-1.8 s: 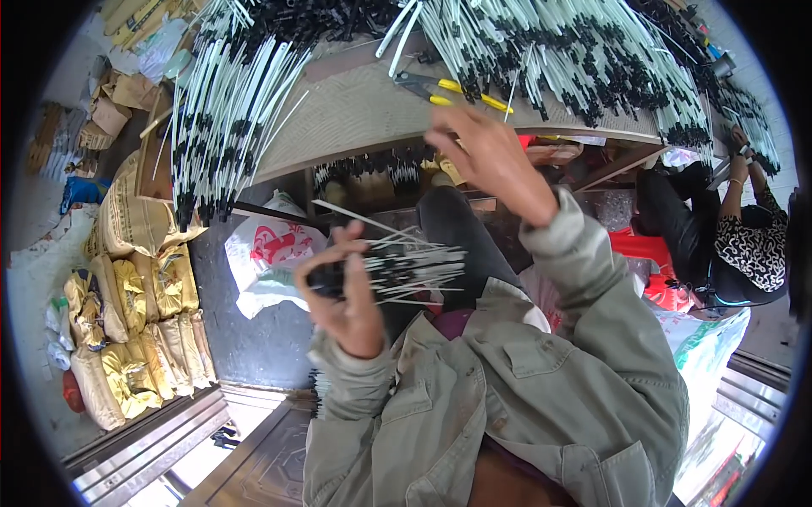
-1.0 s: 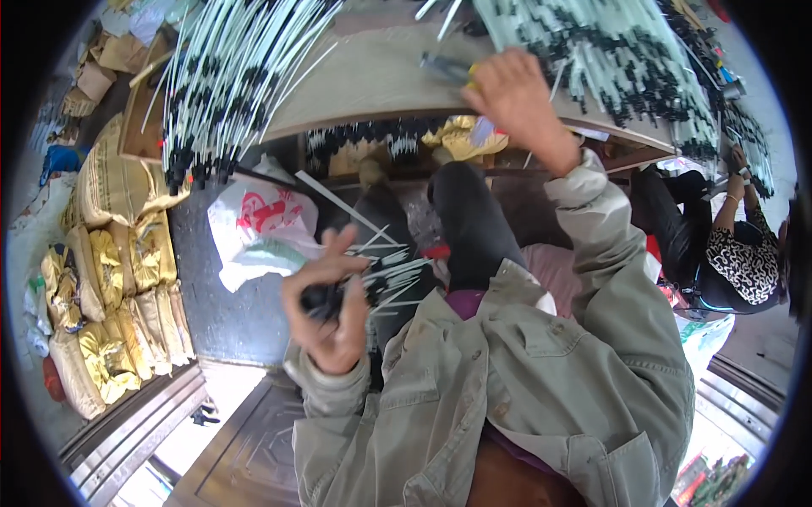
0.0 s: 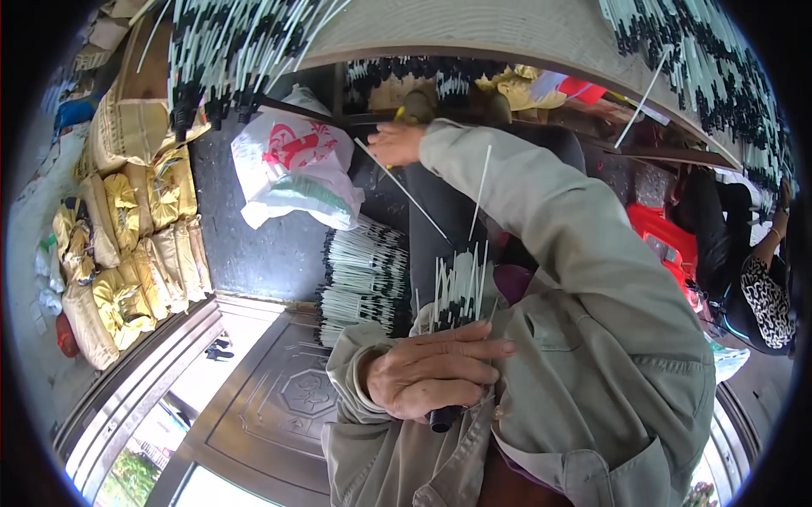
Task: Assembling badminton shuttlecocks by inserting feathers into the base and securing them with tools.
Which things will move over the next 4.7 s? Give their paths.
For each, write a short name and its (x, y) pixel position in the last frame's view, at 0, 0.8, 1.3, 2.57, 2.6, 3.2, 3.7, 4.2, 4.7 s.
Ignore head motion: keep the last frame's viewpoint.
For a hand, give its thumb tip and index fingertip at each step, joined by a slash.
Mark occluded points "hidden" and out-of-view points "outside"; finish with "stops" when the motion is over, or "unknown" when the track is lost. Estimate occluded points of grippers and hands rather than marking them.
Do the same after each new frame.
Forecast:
yellow-handled cutting pliers: (464, 172) (434, 252) (548, 293) (555, 297) (556, 298) (526, 310) (456, 267) (446, 269) (456, 271)
bundle of white ribs with black joints: (454, 317) (454, 347) (438, 336) (457, 336) (457, 335) (441, 329) (415, 350) (410, 347) (405, 345)
left hand: (466, 396)/(476, 385) (488, 353)/(482, 353) (465, 308)/(451, 316) (478, 318)/(463, 285) (478, 318)/(464, 283) (481, 306)/(451, 298) (437, 330)/(418, 323) (436, 326)/(416, 322) (431, 321)/(412, 316)
right hand: (387, 160)/(384, 157) (438, 266)/(420, 270) (563, 286)/(550, 283) (559, 283)/(553, 266) (561, 284)/(553, 267) (540, 311)/(541, 294) (439, 308)/(424, 279) (425, 312)/(406, 283) (433, 318)/(427, 278)

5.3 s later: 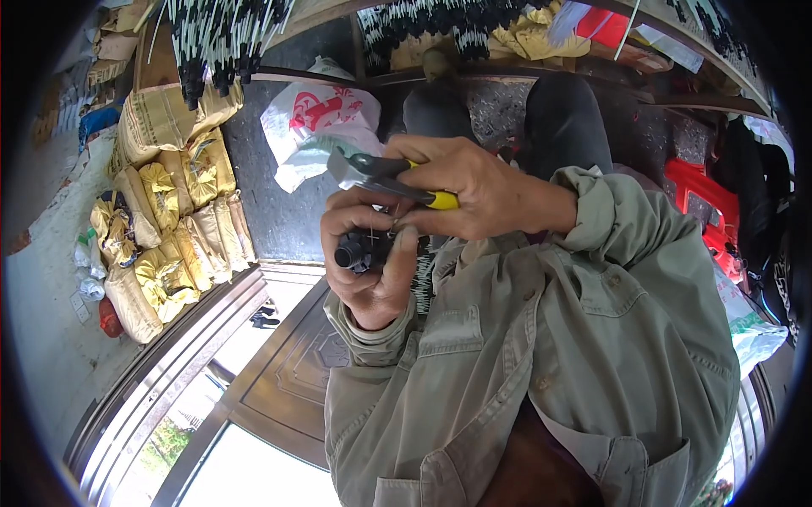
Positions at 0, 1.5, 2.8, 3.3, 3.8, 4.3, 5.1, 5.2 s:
yellow-handled cutting pliers: (412, 185) (527, 191) (562, 213) (557, 247) (552, 232) (533, 177) (523, 184) (509, 131)
bundle of white ribs with black joints: (374, 247) (414, 229) (438, 240) (437, 256) (435, 250) (429, 228) (396, 244) (410, 245)
left hand: (409, 229)/(383, 217) (439, 213)/(407, 202) (464, 235)/(450, 187) (485, 308)/(467, 222) (484, 298)/(480, 210) (496, 264)/(457, 186) (413, 330)/(430, 162) (395, 351)/(416, 158)
right hand: (405, 235)/(405, 206) (574, 186)/(557, 156) (605, 248)/(597, 221) (599, 266)/(557, 209) (609, 274)/(560, 230) (587, 172)/(543, 143) (536, 245)/(551, 259) (488, 195)/(481, 188)

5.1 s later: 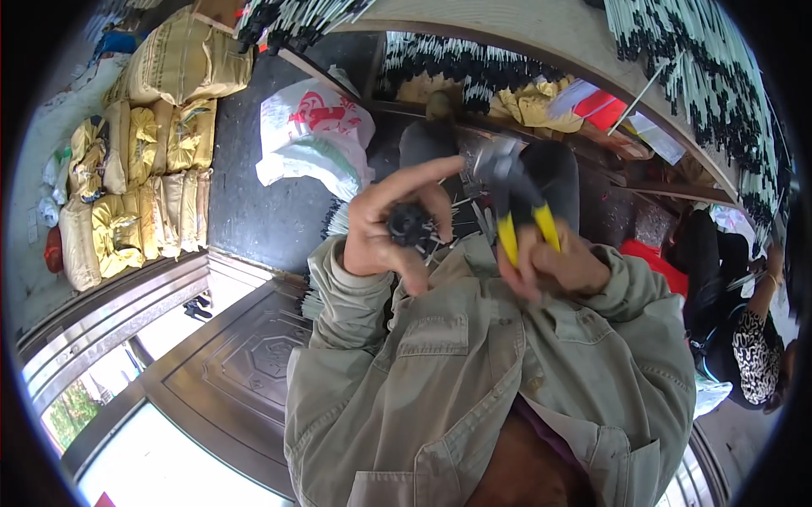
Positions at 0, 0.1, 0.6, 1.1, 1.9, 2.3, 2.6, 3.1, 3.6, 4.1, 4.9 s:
yellow-handled cutting pliers: (520, 209) (516, 167) (506, 170) (518, 212) (524, 188) (520, 188) (538, 233) (530, 261) (532, 250) (526, 192) (514, 194)
bundle of white ribs with black joints: (414, 226) (430, 227) (469, 247) (413, 249) (415, 236) (414, 234) (431, 241) (429, 252) (428, 236) (425, 219) (425, 211)
left hand: (413, 309)/(458, 167) (389, 328)/(451, 159) (511, 247)/(466, 176) (453, 234)/(435, 218) (459, 224)/(437, 209) (455, 226)/(437, 211) (473, 261)/(453, 217) (464, 301)/(468, 226) (465, 286)/(467, 209) (485, 264)/(460, 189) (483, 236)/(453, 177)
right hand: (524, 260)/(530, 278) (485, 215)/(479, 209) (470, 226)/(465, 211) (554, 205)/(531, 172) (522, 157)/(525, 140) (512, 148)/(519, 142) (578, 283)/(573, 237) (574, 298)/(546, 259) (570, 274)/(537, 252) (576, 186)/(558, 162) (539, 200)/(558, 184)

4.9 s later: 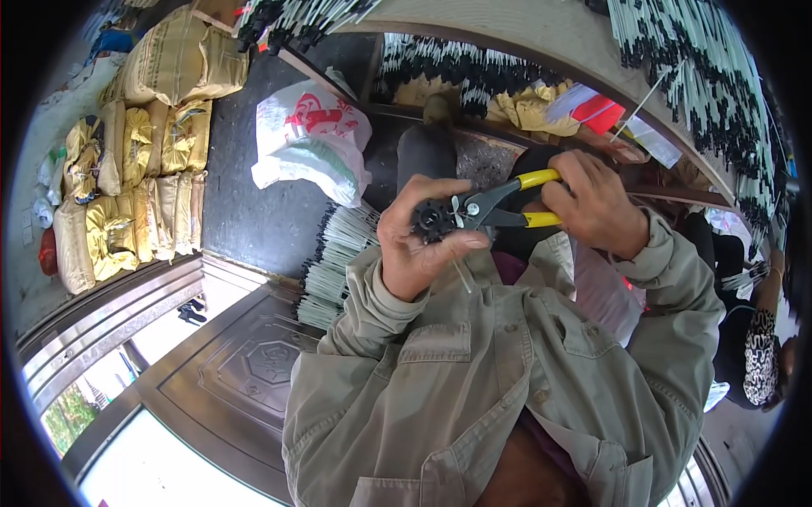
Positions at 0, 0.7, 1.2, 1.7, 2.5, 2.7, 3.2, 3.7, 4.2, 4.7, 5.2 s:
yellow-handled cutting pliers: (518, 202) (532, 224) (515, 225) (568, 224) (529, 10) (563, 37) stops
bundle of white ribs with black joints: (431, 221) (421, 239) (420, 224) (450, 238) (373, 234) (425, 228) (459, 226) (463, 235) (462, 267) (459, 272) (444, 268)
left hand: (489, 245)/(459, 185) (470, 274)/(442, 211) (465, 262)/(445, 199) (474, 284)/(471, 209) (227, 232)/(250, 195) (308, 201)/(332, 182) (385, 193)/(408, 174) (446, 225)/(431, 188) (455, 258)/(450, 264) (443, 275)/(440, 271) (433, 252)/(439, 271)
right hand: (542, 208)/(562, 192) (557, 248)/(554, 215) (528, 248)/(525, 226) (596, 238)/(593, 211) (518, 22)/outside (443, 210)/(403, 166) (469, 246)/(460, 207) (475, 254)/(468, 212) (473, 284)/(473, 252) (469, 289)/(474, 260) (460, 282)/(466, 262)

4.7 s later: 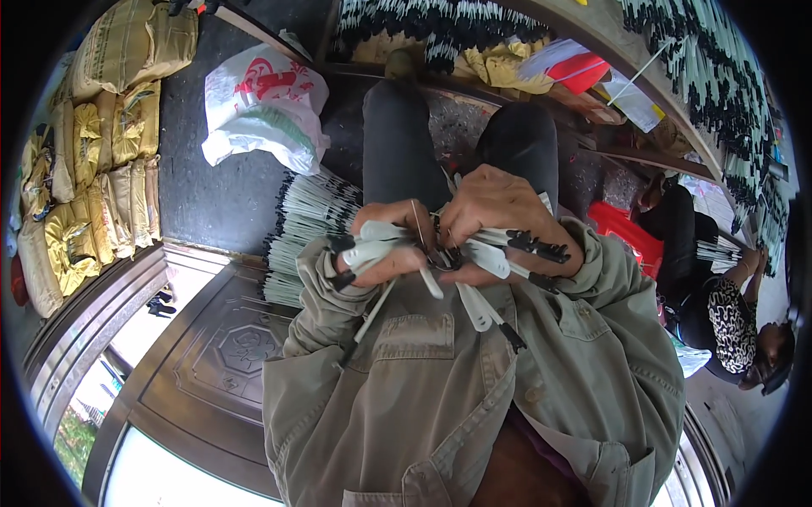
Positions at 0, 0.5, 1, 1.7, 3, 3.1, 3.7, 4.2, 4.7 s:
bundle of white ribs with black joints: (441, 253) (424, 250) (424, 223) (437, 221) (475, 248) (471, 245) (464, 236) stops
black plastic notched hub: hidden hidden hidden hidden (480, 235) (475, 230) (475, 224) (471, 226) (464, 228)
left hand: (424, 260)/(417, 251) (409, 232)/(415, 250) (431, 244)/(416, 229) (437, 242)/(448, 213) (474, 248)/(472, 217) (473, 246)/(468, 215) (468, 252)/(454, 217) (459, 257)/(440, 222) (453, 253)/(449, 213)
right hand: (454, 273)/(461, 241) (443, 266)/(451, 243) (449, 231)/(457, 198) outside (504, 253)/(492, 195) (503, 255)/(486, 196) (495, 227)/(483, 210) (494, 234)/(479, 217) (482, 238)/(481, 193)

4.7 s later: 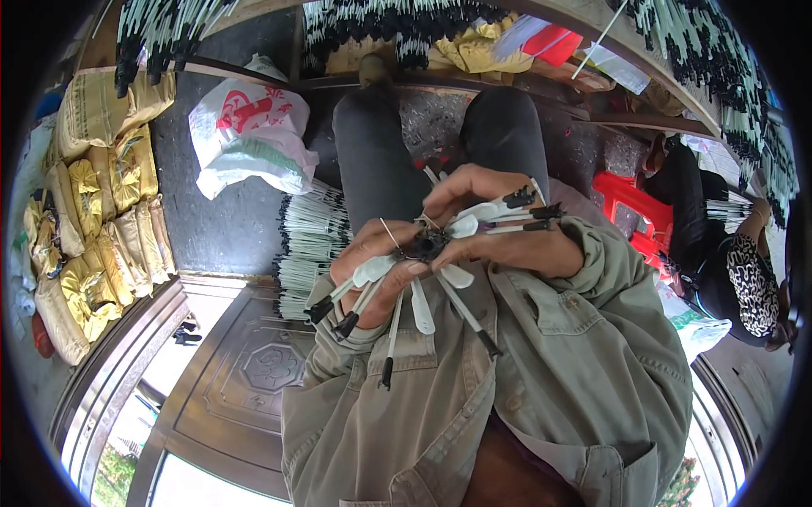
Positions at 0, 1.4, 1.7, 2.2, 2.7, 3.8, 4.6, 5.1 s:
bundle of white ribs with black joints: (425, 253) (433, 295) (435, 292) (413, 204) (396, 191) (407, 249) (416, 251) (422, 201)
black plastic notched hub: (428, 242) (435, 289) (437, 289) (419, 220) (404, 193) (402, 245) (412, 255) (420, 205)
left hand: (424, 266)/(414, 228) (413, 297)/(407, 277) (417, 283)/(417, 263) (342, 141)/(348, 133) (399, 220)/(380, 175) (419, 285)/(417, 224) (441, 259)/(425, 227) (445, 203)/(434, 186)
right hand: (443, 253)/(437, 205) (457, 303)/(445, 273) (461, 293)/(446, 266) (441, 214)/(434, 176) (414, 217)/(416, 174) (443, 241)/(439, 242) (429, 247)/(435, 228) outside

